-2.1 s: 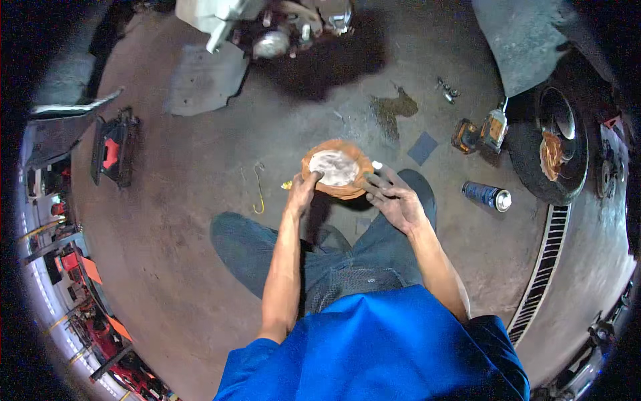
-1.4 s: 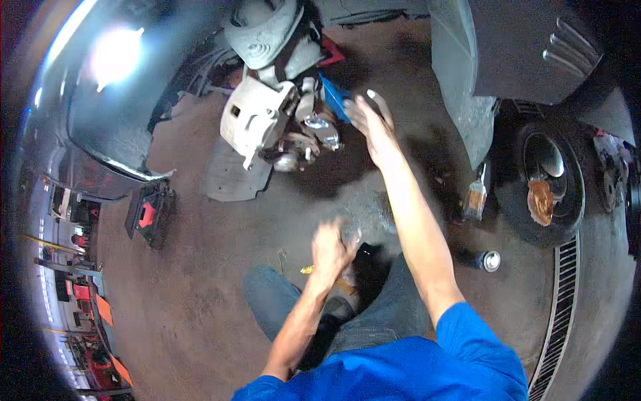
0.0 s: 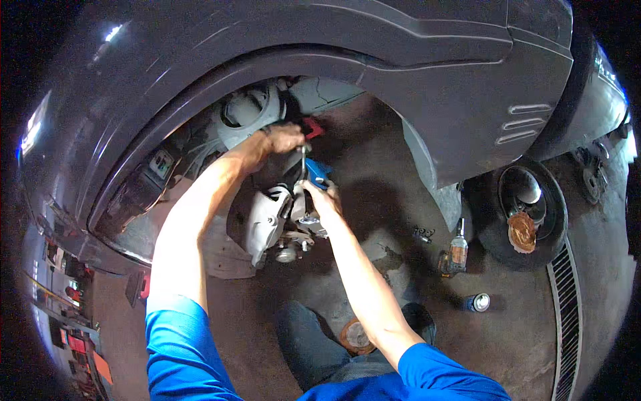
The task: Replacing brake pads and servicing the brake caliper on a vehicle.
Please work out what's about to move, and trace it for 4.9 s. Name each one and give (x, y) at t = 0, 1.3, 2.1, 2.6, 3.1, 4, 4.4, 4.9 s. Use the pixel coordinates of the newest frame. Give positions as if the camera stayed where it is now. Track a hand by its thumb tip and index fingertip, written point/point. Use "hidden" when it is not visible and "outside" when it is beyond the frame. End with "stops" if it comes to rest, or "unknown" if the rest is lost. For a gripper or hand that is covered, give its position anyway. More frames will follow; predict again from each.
orange rag with pale center: (356, 336) (356, 336) (360, 328) (378, 353) (393, 341) (381, 347) (370, 353) (376, 327)
metal caliper slide pin: (303, 158) hidden (330, 312) hidden hidden hidden hidden (346, 337)
left hand: (296, 148)/(300, 150) (323, 253)/(321, 257) (319, 312)/(319, 305) (356, 338)/(373, 334) (388, 333)/(392, 328) (366, 345)/(370, 331) (351, 353)/(351, 343) (337, 348)/(336, 338)
right hand: (301, 184)/(319, 179) (401, 333)/(413, 313) (359, 327)/(365, 306) (378, 350)/(378, 330) (400, 339)/(418, 316) (379, 338)/(388, 315) (368, 347)/(381, 322) (385, 327)/(396, 306)

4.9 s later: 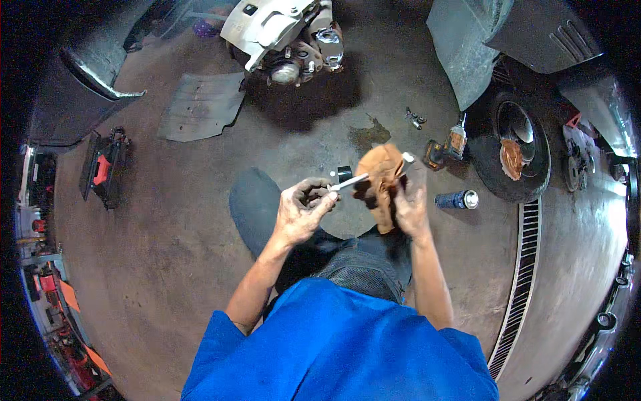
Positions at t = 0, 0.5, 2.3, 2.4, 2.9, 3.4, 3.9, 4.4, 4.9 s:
orange rag with pale center: (382, 178) (357, 182) (332, 215) stops
metal caliper slide pin: (347, 183) hidden (258, 198) (241, 216) (225, 237) (305, 166) (389, 150) (399, 150) (410, 159)
small yellow grease tube: (283, 204) (283, 204) (283, 204) (283, 204) (281, 208) (330, 192) (410, 200) (406, 202) (405, 210)
left hand: (334, 197)/(331, 185) (350, 208)/(349, 189) (257, 214)/(254, 208) (239, 228)/(238, 224) (224, 250)/(230, 248) (305, 180)/(309, 179) (380, 164)/(371, 160) (387, 167)/(380, 154) (391, 172)/(384, 157)
right hand: (393, 180)/(411, 156) (366, 183)/(394, 157) (355, 205)/(358, 167) (338, 208)/(340, 179) (290, 209)/(286, 196) (330, 200)/(343, 184) (394, 208)/(422, 196) (395, 214)/(421, 195) (395, 219)/(403, 204)

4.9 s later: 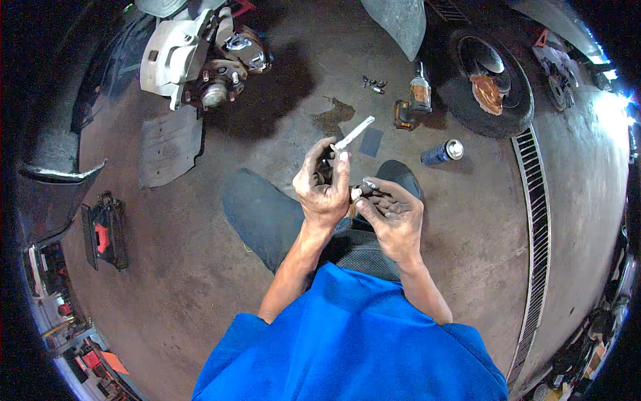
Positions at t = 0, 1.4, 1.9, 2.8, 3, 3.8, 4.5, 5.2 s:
metal caliper slide pin: (354, 134) (275, 174) (264, 234) (256, 237) stops
small yellow grease tube: (357, 194) (296, 204) (306, 224) (308, 217) (307, 219) (318, 227) (324, 231) (326, 231)
left hand: (340, 154)/(329, 141) (269, 192)/(265, 185) (256, 241)/(253, 239) (320, 230)/(317, 227) (320, 227)/(317, 223) (330, 230)/(324, 222) (336, 236)/(327, 230) (336, 236)/(327, 231)
right hand: (362, 202)/(366, 183) (317, 198)/(326, 173) (327, 211)/(333, 188) (326, 226)/(332, 193) (329, 225)/(340, 192) (345, 227)/(345, 197) (346, 228)/(341, 215) (345, 227)/(340, 215)

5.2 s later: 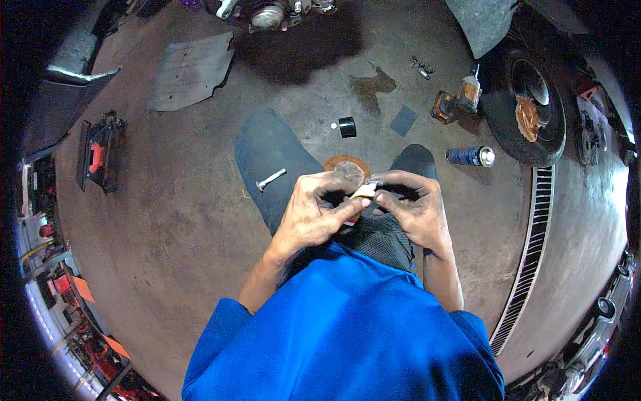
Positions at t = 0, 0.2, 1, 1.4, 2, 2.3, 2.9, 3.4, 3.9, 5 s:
metal caliper slide pin: (270, 179) (270, 179) (270, 179) (271, 180) (323, 141) (348, 144) (359, 146) (357, 144) (355, 139) (366, 125)
small yellow grease tube: (364, 193) (363, 193) (361, 174) (355, 170) (345, 163) (346, 161) (348, 156) stops
left hand: (367, 202)/(358, 195) (369, 203)/(359, 195) (357, 183)/(347, 169) (266, 196)/(255, 179) (312, 161)/(315, 162) (336, 162)/(336, 162) (345, 166)/(341, 164) (346, 167)/(338, 153) (334, 162)/(340, 140) (331, 166)/(348, 149)
right hand: (378, 195)/(374, 182) (378, 194)/(374, 180) (371, 166)/(380, 143) (348, 164)/(349, 146) (345, 175)/(338, 146) (371, 168)/(361, 138) (386, 173)/(363, 142) (391, 162)/(380, 126) (387, 166)/(372, 127) (386, 172)/(367, 130)

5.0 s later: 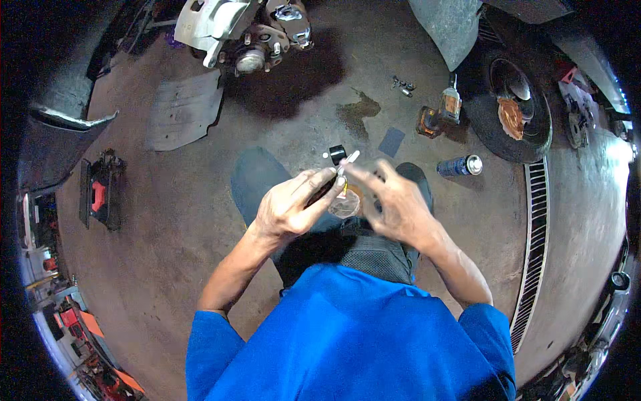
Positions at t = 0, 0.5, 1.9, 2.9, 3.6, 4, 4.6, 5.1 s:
metal caliper slide pin: (349, 160) (349, 161) (314, 80) outside outside outside outside outside
left hand: (323, 199)/(336, 183) (323, 196)/(333, 187) (296, 81)/(285, 66) outside outside outside outside outside
right hand: (375, 198)/(352, 162) (369, 203)/(349, 162) (346, 195)/(347, 196) (348, 200)/(346, 197) (345, 201)/(345, 197) (346, 201)/(345, 198) (349, 198)/(348, 198) (341, 64)/(340, 63)

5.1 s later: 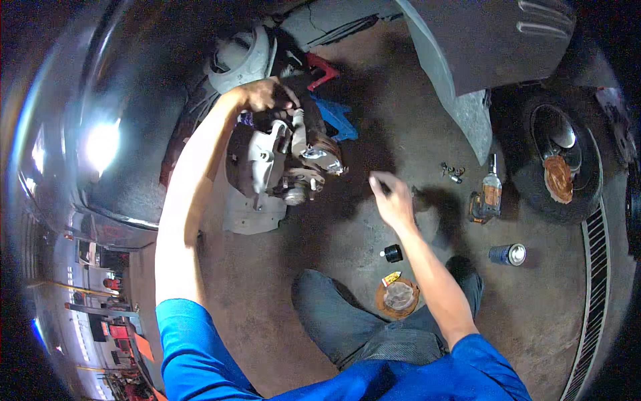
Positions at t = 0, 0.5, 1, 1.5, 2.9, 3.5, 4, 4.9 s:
left hand: (284, 106)/(288, 102) (292, 107)/(297, 105) (296, 111)/(292, 105) (294, 108)/(286, 103) (333, 137)/(334, 127) (330, 137)/(329, 132) (331, 137)/(330, 133) (328, 135)/(325, 131)
right hand: (375, 184)/(376, 180) (304, 110)/(305, 115) (310, 111)/(306, 114) (315, 112)/(315, 118) (341, 144)/(340, 138) (340, 147)/(335, 144) (342, 148)/(338, 150) (340, 146)/(337, 145)

